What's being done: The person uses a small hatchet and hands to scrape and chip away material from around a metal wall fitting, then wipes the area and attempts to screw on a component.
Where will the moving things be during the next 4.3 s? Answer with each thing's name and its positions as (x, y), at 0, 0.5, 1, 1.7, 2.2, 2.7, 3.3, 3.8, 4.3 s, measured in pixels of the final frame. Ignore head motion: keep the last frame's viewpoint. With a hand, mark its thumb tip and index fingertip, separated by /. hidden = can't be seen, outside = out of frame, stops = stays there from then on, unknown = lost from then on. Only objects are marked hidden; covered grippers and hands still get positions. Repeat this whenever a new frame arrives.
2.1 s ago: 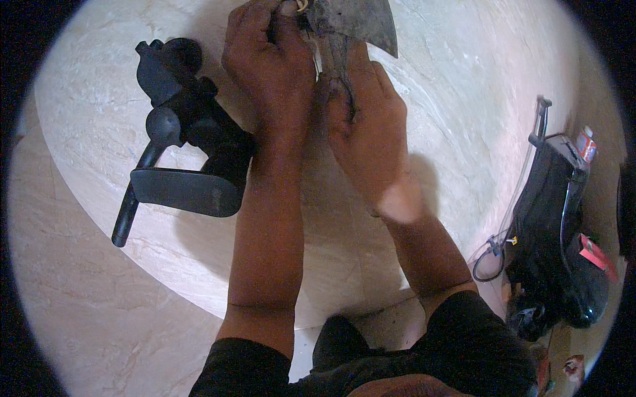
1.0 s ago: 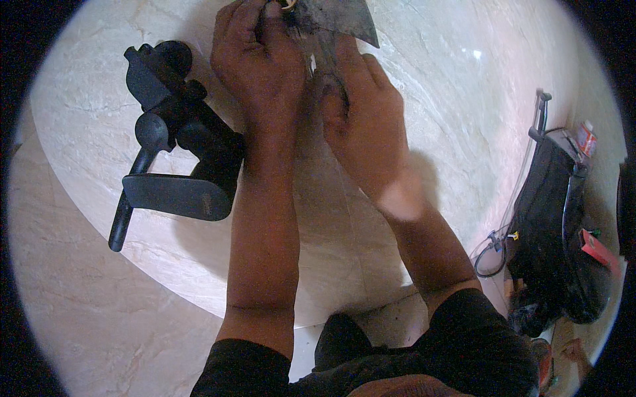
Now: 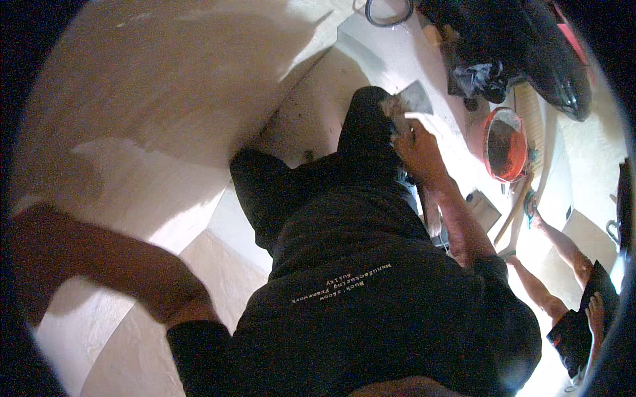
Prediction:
small metal hatchet: (405, 111) (390, 123) (439, 176) (443, 149) (444, 82) hidden hidden hidden hidden
metal chisel: hidden hidden (285, 112) (272, 107) (128, 70) hidden hidden hidden hidden
right hand: (394, 136)/(402, 122) (379, 137)/(390, 130) (427, 179)/(430, 182) (426, 141)/(431, 141) (415, 106)/(419, 89) (171, 206)/(82, 65) (117, 290)/(33, 155) unknown

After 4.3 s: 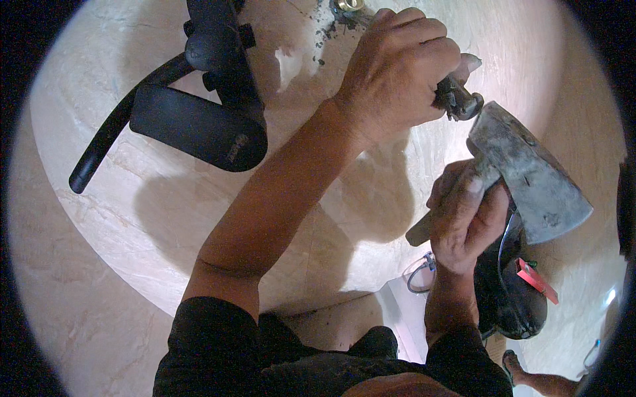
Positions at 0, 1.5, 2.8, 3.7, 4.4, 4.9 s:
small metal hatchet: (499, 169) (508, 202) (488, 242) (392, 394) hidden hidden
metal chisel: (425, 66) (405, 72) (423, 233) (268, 319) (302, 365) (323, 354)
left hand: (458, 83)/(444, 76) (452, 75)/(420, 73) (432, 226)/(431, 205) (273, 310)/(274, 306) (294, 344)/(297, 348) (326, 304)/(320, 303)
right hand: (477, 180)/(462, 179) (468, 206)/(454, 192) (461, 252)/(460, 227) (389, 372)/(387, 363) (381, 378)/(379, 380) (404, 339)/(403, 345)

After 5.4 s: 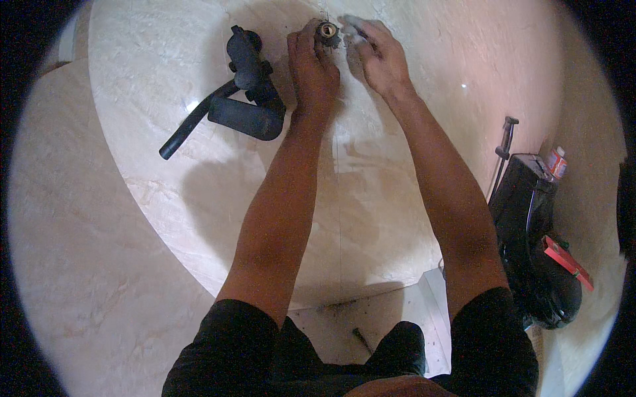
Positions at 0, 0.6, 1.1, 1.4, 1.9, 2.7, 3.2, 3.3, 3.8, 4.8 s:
left hand: (322, 50)/(320, 23) (321, 51)/(323, 27) (314, 48)/(316, 27) (323, 48)/(319, 27) (319, 54)/(322, 25) (320, 36)/(311, 0) (330, 61)/(329, 28) (330, 60)/(331, 27) (324, 63)/(325, 35) (334, 64)/(323, 36)
right hand: (360, 44)/(349, 25) (350, 42)/(328, 25) (343, 41)/(336, 33) (345, 30)/(342, 26) (344, 19)/(335, 22) outside (348, 35)/(344, 26) (354, 36)/(348, 29) (344, 28)/(348, 33) (351, 48)/(339, 38)

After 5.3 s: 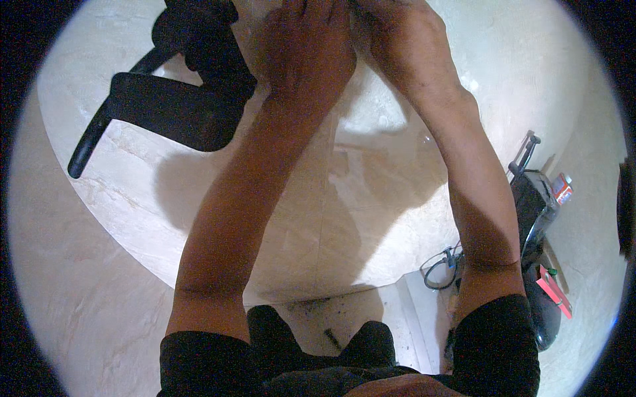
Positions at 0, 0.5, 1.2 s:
left hand: (331, 25)/outside outside outside
right hand: (366, 13)/(355, 1) outside outside

